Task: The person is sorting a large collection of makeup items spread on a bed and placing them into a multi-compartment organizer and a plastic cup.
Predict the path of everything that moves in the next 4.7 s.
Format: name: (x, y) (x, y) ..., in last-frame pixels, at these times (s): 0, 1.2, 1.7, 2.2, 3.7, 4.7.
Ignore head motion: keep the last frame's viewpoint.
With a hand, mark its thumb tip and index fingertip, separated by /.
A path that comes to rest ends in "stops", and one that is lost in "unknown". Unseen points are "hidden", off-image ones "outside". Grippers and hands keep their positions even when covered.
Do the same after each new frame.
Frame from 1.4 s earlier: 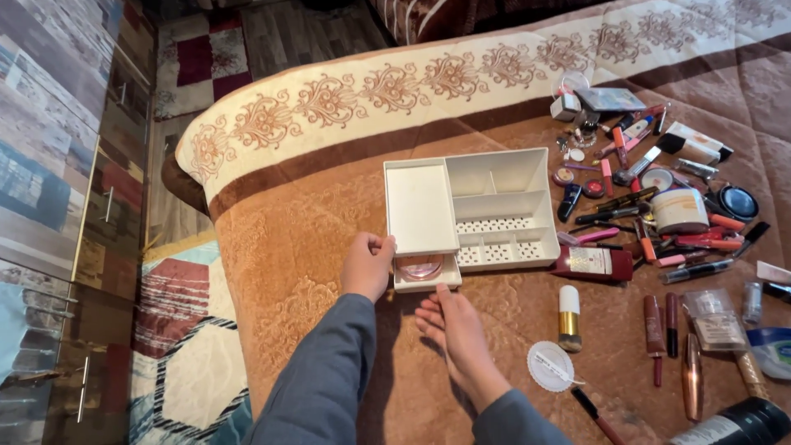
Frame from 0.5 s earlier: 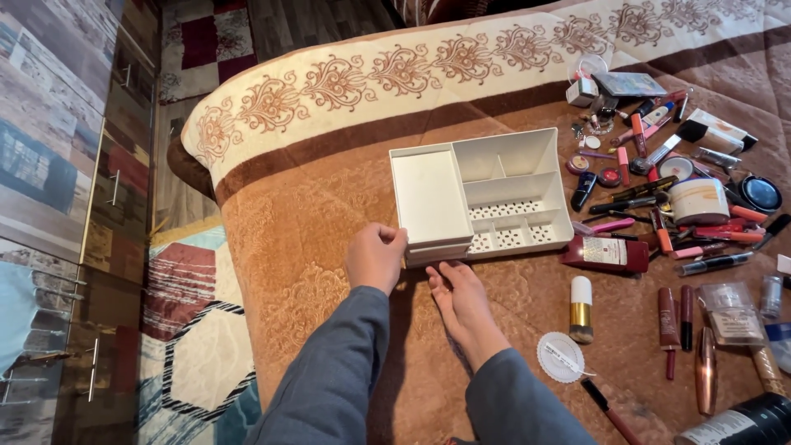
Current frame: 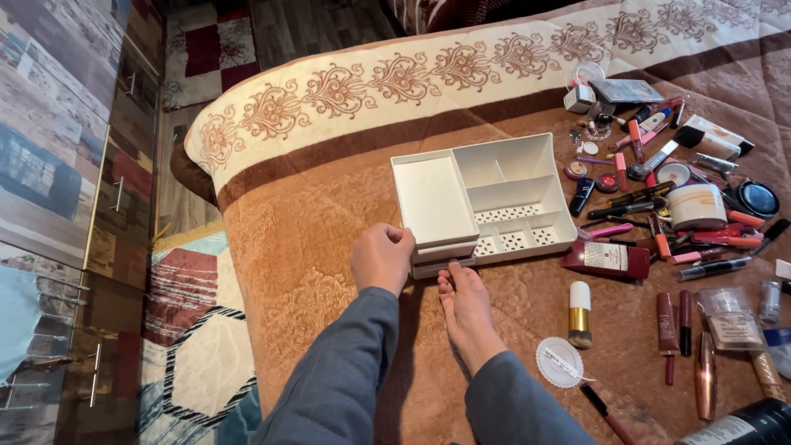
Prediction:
white drawer with colorful sponges: (442, 267) (439, 338) (401, 348) (406, 365) (401, 370) (407, 361)
small mint green sponge: hidden (397, 331) (397, 331) (397, 331) (391, 363) (416, 343)
left hand: (411, 235)/(406, 246) (386, 298)/(375, 294) (380, 358)/(364, 325) (377, 368)/(366, 344) (373, 369)/(366, 348) (380, 366)/(370, 352)
right hand: (452, 263)/(453, 271) (475, 367)/(473, 365) (457, 378)/(458, 390) (434, 335)/(413, 316) (394, 361)/(392, 343) (449, 334)/(437, 318)

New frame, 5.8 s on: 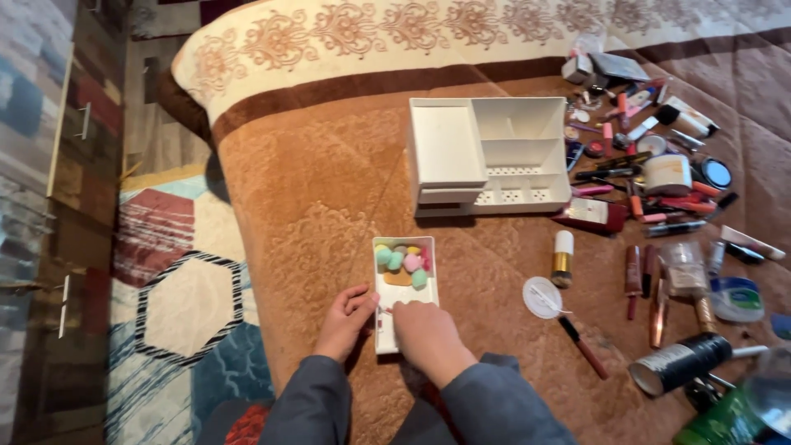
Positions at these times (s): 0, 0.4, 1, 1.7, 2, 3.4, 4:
white drawer with colorful sponges: (405, 293) (402, 288) (403, 258) (400, 250) (400, 250) hidden hidden
left hand: (374, 297)/(369, 290) (372, 290)/(369, 285) (386, 265)/(382, 268) (452, 236)/(430, 219) (510, 249)/(500, 240) (402, 79)/(409, 72) (427, 74)/(415, 65)
right hand: (402, 323)/(403, 323) (380, 322)/(375, 318) (435, 297)/(432, 284) (548, 360)/(534, 346) (587, 370)/(576, 355) (554, 83)/(547, 81) (568, 67)/(567, 68)

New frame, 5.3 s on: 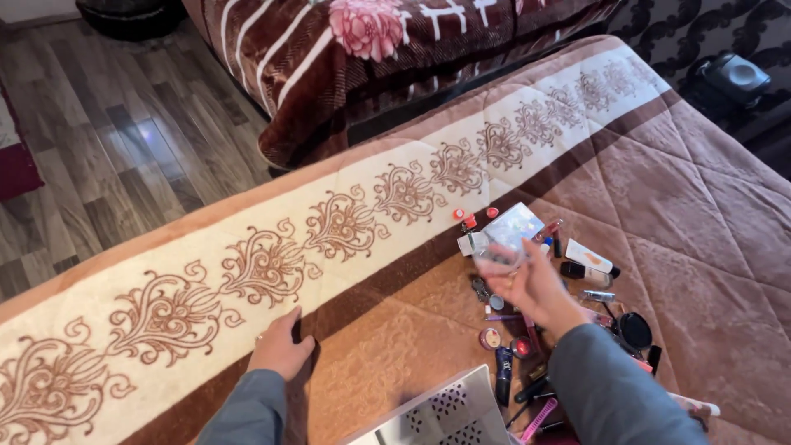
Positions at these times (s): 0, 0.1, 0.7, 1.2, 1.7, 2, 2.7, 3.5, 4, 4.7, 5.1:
small clear round container: (497, 255) (483, 259) (445, 305) (445, 305) (445, 305) (445, 305) (450, 299) outside outside outside outside
bunch of small red trinkets: (470, 219) (470, 219) (470, 219) (461, 216) (476, 220) (463, 250) outside stops
left hand: (314, 336)/(297, 307) (317, 332)/(303, 301) (349, 317)/(329, 294) (351, 321)/(328, 296) (349, 320)/(327, 297) (349, 319)/(326, 295) (341, 347)/(335, 317) outside outside outside outside
right hand: (523, 239)/(486, 247) (508, 248)/(473, 262) (490, 219)/(491, 198) (440, 232)/(460, 219) (466, 218)/(465, 215) (447, 254)/(444, 247) (468, 299)/(469, 297) outside outside outside outside

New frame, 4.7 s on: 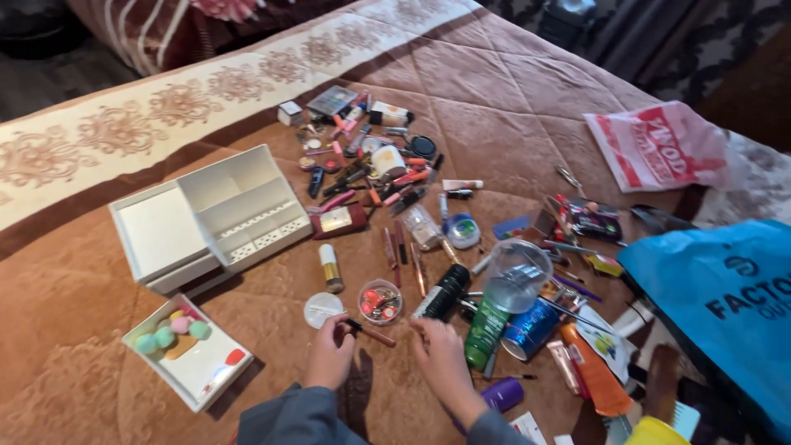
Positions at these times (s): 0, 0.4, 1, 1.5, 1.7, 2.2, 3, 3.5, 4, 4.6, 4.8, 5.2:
yellow plastic cup: (658, 434) (658, 434) (658, 434) (658, 434) (658, 434) (658, 434) (658, 434) (658, 434) outside outside outside outside
mint wide-tooth comb: (685, 418) (685, 418) (685, 418) (685, 418) (685, 418) (685, 418) (685, 418) (685, 418) (685, 418) (696, 404) (701, 384) (701, 384)
brown comb: (662, 381) (662, 381) (662, 381) (662, 381) (662, 381) (662, 381) (662, 381) (662, 381) (662, 381) (639, 365) (631, 364) (631, 364)
left hand: (348, 336)/(350, 318) (345, 341)/(343, 323) (344, 350)/(344, 333) (391, 349)/(391, 333) (387, 354)/(392, 343) (410, 379)/(410, 360) (400, 375)/(400, 358) (385, 353)/(385, 339) (393, 356)/(391, 336) (390, 363)/(390, 344) (388, 361)/(389, 343) (392, 367)/(391, 347)
right hand: (418, 339)/(411, 324) (436, 413)/(431, 384) (466, 435)/(477, 395) outside outside outside outside outside outside outside outside outside

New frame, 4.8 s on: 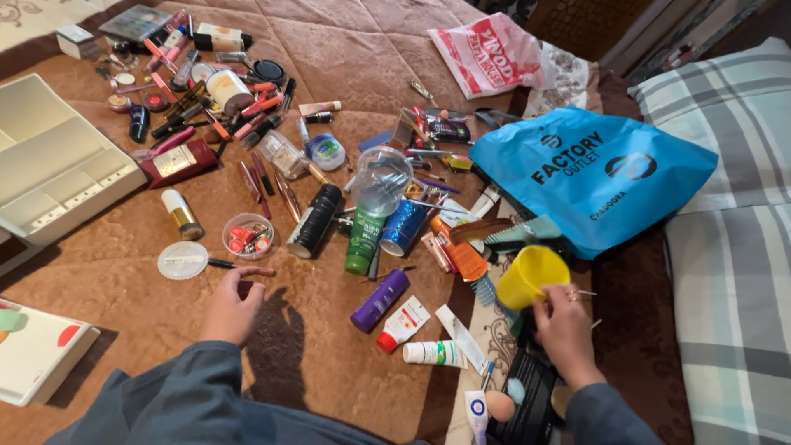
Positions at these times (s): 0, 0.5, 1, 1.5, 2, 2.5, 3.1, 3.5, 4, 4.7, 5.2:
yellow plastic cup: (531, 278) (520, 278) (499, 281) (509, 297) (511, 309) stops
peach egg-shaped makeup sponge: (499, 405) (499, 405) (499, 405) (499, 405) (499, 405) (486, 405) (311, 295) (53, 299) (32, 359) stops
round tan makeup puff: (560, 399) (560, 399) (560, 399) (560, 399) (560, 399) (560, 399) (560, 399) (560, 399) (560, 399) (560, 399) (560, 418)
left hand: (266, 286)/(264, 271) (270, 289)/(267, 273) (269, 291)/(266, 274) (261, 292)/(271, 275) (261, 291)/(272, 277) (256, 296)/(269, 280) (199, 291)/(195, 277) (174, 306)/(150, 301) (176, 312)/(169, 300) (328, 292)/(337, 280) (354, 287)/(365, 282)
right hand: (533, 303)/(541, 291) (526, 301)/(533, 288) (507, 311)/(504, 304) (509, 321)/(516, 313) (448, 358)/(438, 346) (490, 407)/(491, 394) (319, 281)/(305, 289) (32, 302)/(75, 283) (113, 275)/(110, 266) (500, 297)/(492, 288) (552, 428)/(573, 416)

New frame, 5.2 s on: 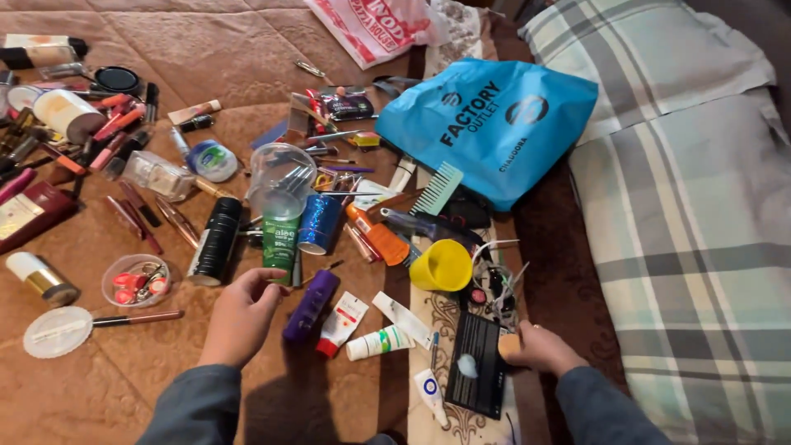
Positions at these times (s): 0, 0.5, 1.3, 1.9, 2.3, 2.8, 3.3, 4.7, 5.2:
round tan makeup puff: (510, 349) (508, 325) (133, 275) outside outside stops
left hand: (274, 288)/(287, 279) (271, 290)/(284, 277) (79, 341)/(83, 317) outside outside outside outside outside outside
right hand: (506, 359)/(522, 343) (505, 328)/(504, 321) (147, 266)/(144, 262) outside outside (67, 362)/(51, 357) (84, 322)/(75, 322) (270, 300)/(294, 297) unknown

